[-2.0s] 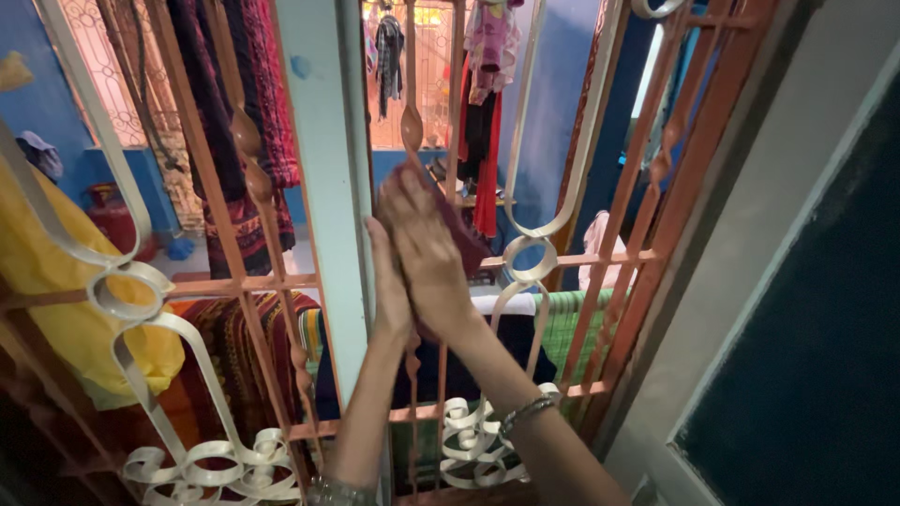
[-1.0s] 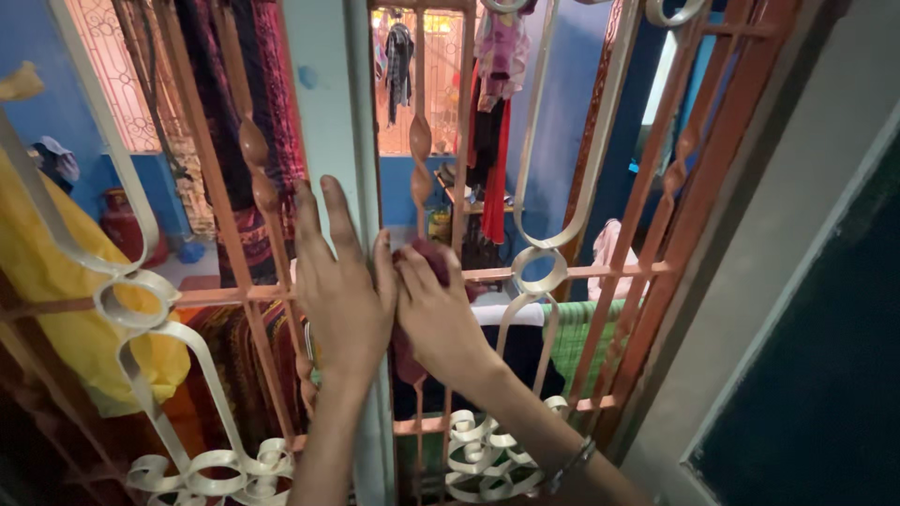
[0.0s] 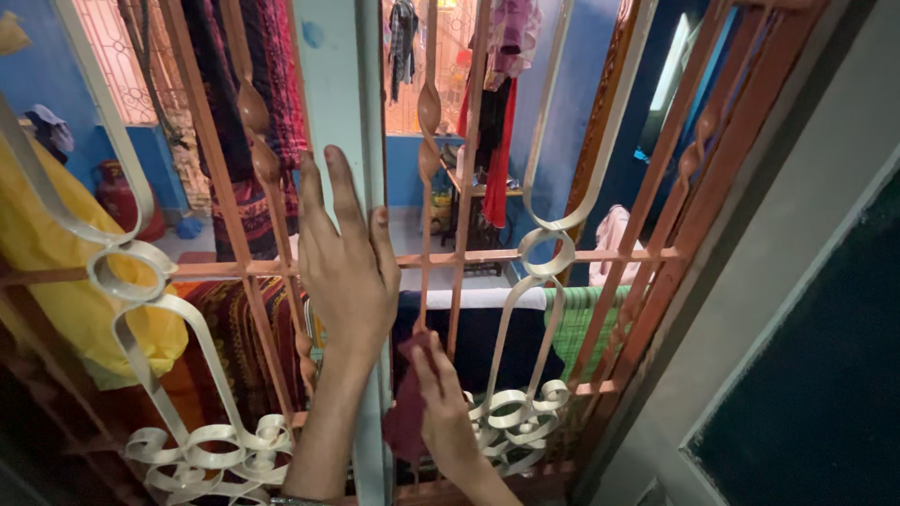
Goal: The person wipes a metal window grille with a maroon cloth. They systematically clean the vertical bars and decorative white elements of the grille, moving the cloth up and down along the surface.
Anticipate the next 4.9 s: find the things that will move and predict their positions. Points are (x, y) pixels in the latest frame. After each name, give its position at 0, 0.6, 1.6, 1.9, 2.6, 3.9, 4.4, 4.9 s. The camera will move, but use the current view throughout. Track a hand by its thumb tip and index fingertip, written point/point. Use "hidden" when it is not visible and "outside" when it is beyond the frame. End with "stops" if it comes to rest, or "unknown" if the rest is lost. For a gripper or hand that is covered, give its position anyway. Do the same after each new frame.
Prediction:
maroon cleaning cloth: (408, 398) (409, 341) (426, 411) (407, 365) (412, 406) (416, 411) (414, 418) (400, 423)
left hand: (379, 204)/(327, 150) (378, 206)/(327, 155) (375, 204)/(324, 165) (375, 206)/(330, 169) (366, 209)/(326, 173) (368, 216)/(328, 186) stops
right hand: (429, 386)/(421, 340) (424, 321)/(425, 303) (443, 415)/(442, 372) (425, 376)/(420, 334) (425, 379)/(423, 344) (429, 416)/(426, 370) (423, 423)/(429, 376) (400, 405)/(419, 367)

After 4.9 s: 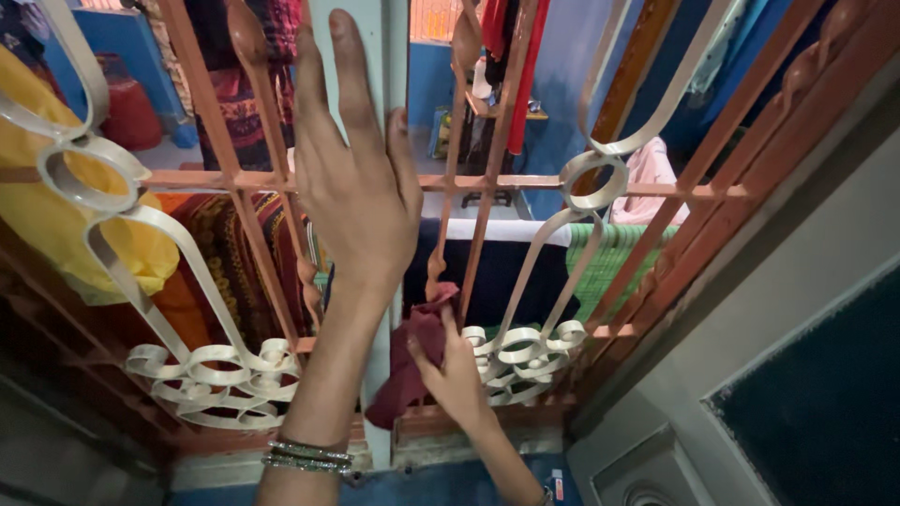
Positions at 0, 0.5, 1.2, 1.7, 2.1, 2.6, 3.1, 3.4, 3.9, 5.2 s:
maroon cleaning cloth: (411, 357) (435, 389) (436, 374) (439, 404) (406, 379) (408, 380) (407, 384) (418, 381) (450, 238) (453, 323)
left hand: (389, 119)/(339, 63) (382, 121)/(336, 69) (381, 119)/(335, 70) (383, 122)/(341, 72) (385, 122)/(340, 73) (389, 129)/(346, 82) (393, 240)/(365, 211) stops
right hand: (412, 339)/(432, 301) (444, 404)/(450, 354) (433, 375)/(446, 322) (446, 403)/(449, 345) (419, 380)/(417, 313) (411, 372)/(413, 314) (408, 375)/(414, 312) (433, 403)/(439, 343) (458, 219)/(484, 211) (441, 310)/(457, 294)

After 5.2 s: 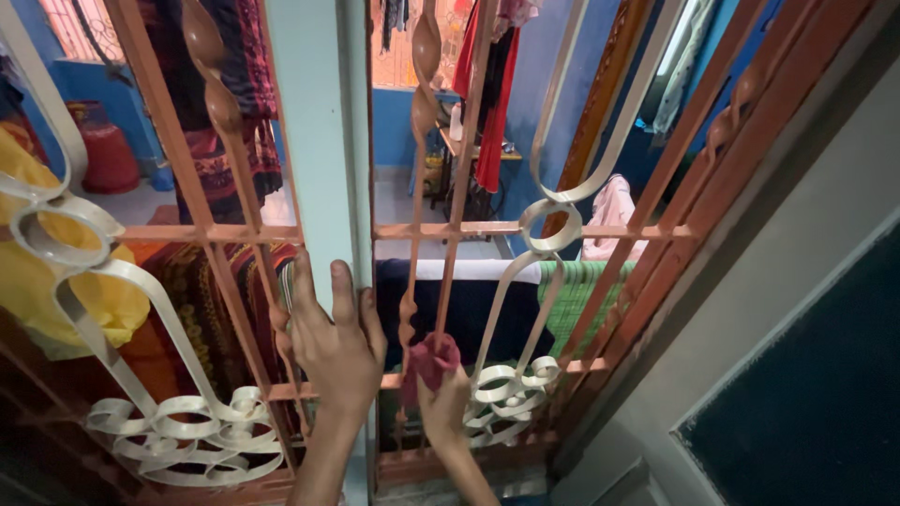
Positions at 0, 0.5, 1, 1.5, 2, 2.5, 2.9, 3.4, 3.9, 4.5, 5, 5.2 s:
maroon cleaning cloth: (429, 363) (436, 274) (424, 362) (428, 306) (497, 342) (507, 276) (489, 340) (499, 282) (481, 348) (489, 346) (489, 331) (482, 370)
left hand: (366, 290)/(335, 265) (363, 289)/(331, 264) (362, 289)/(331, 264) (359, 291)/(328, 264) (413, 341)/(434, 300) (466, 260)/(459, 240) (464, 248)/(466, 255) (462, 248)/(461, 252) (463, 246)/(461, 250) (462, 249)/(460, 249) (462, 250)/(458, 245) (460, 250)/(455, 241)
right hand: (417, 350)/(432, 334) (426, 265)/(441, 257) (418, 349)/(424, 343) (423, 300)/(434, 283) (498, 337)/(523, 317) (518, 256)/(537, 249) (477, 335)/(483, 321) (498, 281)/(507, 274) (472, 344)/(482, 326) (476, 337)/(484, 328) (480, 323)/(491, 312) (486, 369)/(494, 352)

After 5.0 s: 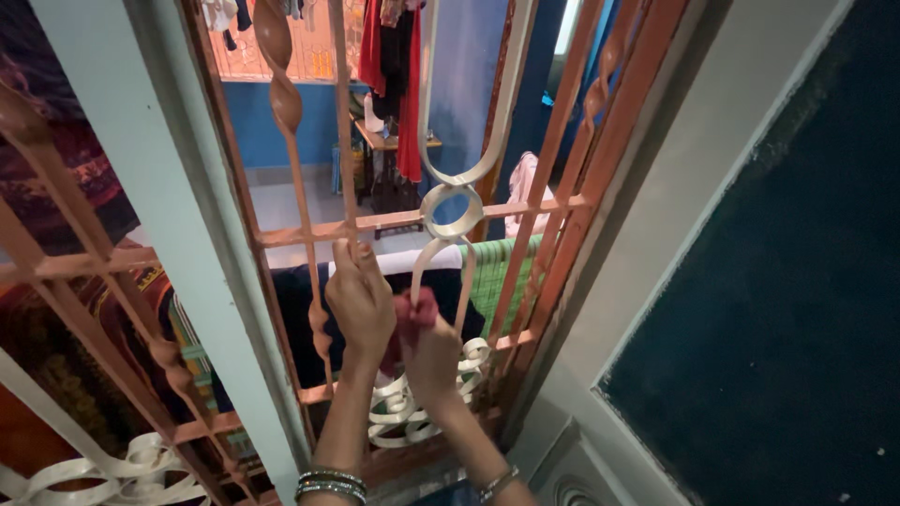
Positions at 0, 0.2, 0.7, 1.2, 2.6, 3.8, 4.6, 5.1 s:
maroon cleaning cloth: (409, 320) (408, 360) (447, 272) (453, 272) (447, 301) (452, 280) (445, 306) (422, 292)
right hand: (399, 315)/(409, 301) (412, 359)/(419, 340) (454, 262)/(456, 250) (457, 278)/(461, 267) (452, 287)/(457, 280) (466, 281)/(465, 241) (459, 317)/(457, 257) (442, 276)/(440, 255)

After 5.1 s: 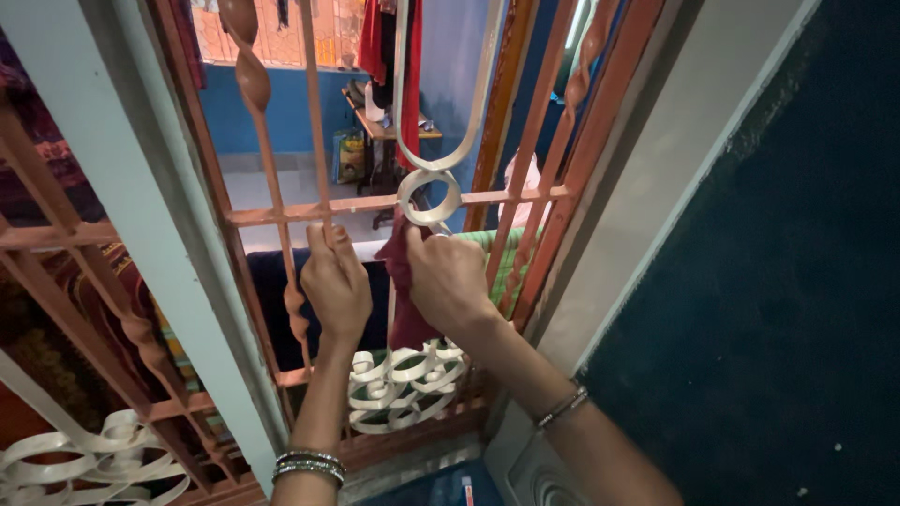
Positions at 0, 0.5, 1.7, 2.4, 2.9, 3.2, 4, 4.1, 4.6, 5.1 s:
maroon cleaning cloth: (404, 281) (407, 326) (398, 271) (383, 348) (435, 375) (545, 253) (515, 285) (510, 254) (474, 300) (468, 345)
right hand: (425, 266)/(423, 245) (402, 293)/(414, 231) (405, 245)/(416, 236) (368, 351)/(377, 331) (428, 375)/(441, 352) (506, 247)/(543, 225) (519, 258)/(526, 246) (505, 238)/(503, 237) (474, 309)/(494, 282) (471, 365)/(481, 336)

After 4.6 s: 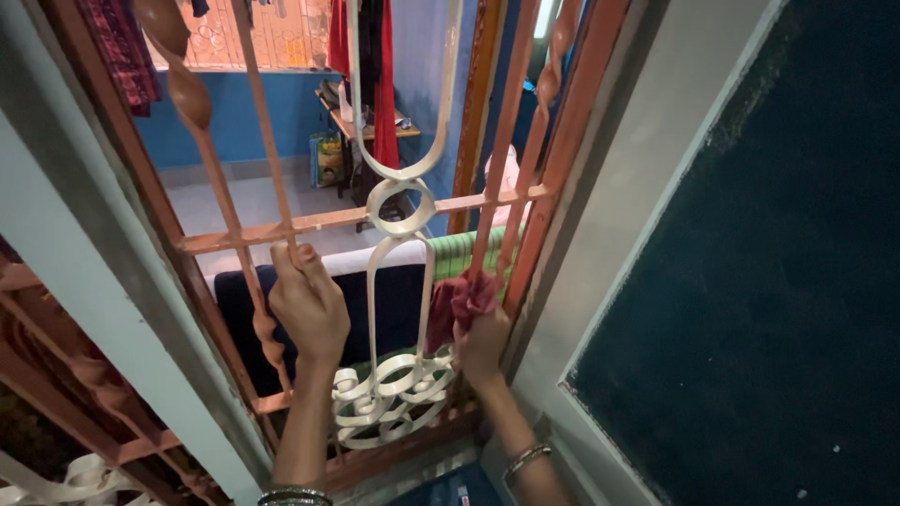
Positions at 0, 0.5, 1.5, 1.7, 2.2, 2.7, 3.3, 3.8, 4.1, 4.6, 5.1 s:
maroon cleaning cloth: (460, 304) (457, 350) (469, 367) (475, 385) (489, 350) (507, 239) (501, 271) (488, 330) (497, 294) (500, 308) (482, 343)
right hand: (461, 312)/(479, 284) (460, 370)/(469, 340) (484, 362)/(473, 321) (488, 378)/(474, 329) (509, 352)/(534, 327) (502, 259)/(532, 213) (498, 288)/(522, 253) (487, 343)/(509, 302) (491, 298)/(513, 277) (503, 303)/(510, 290) (482, 359)/(500, 323)

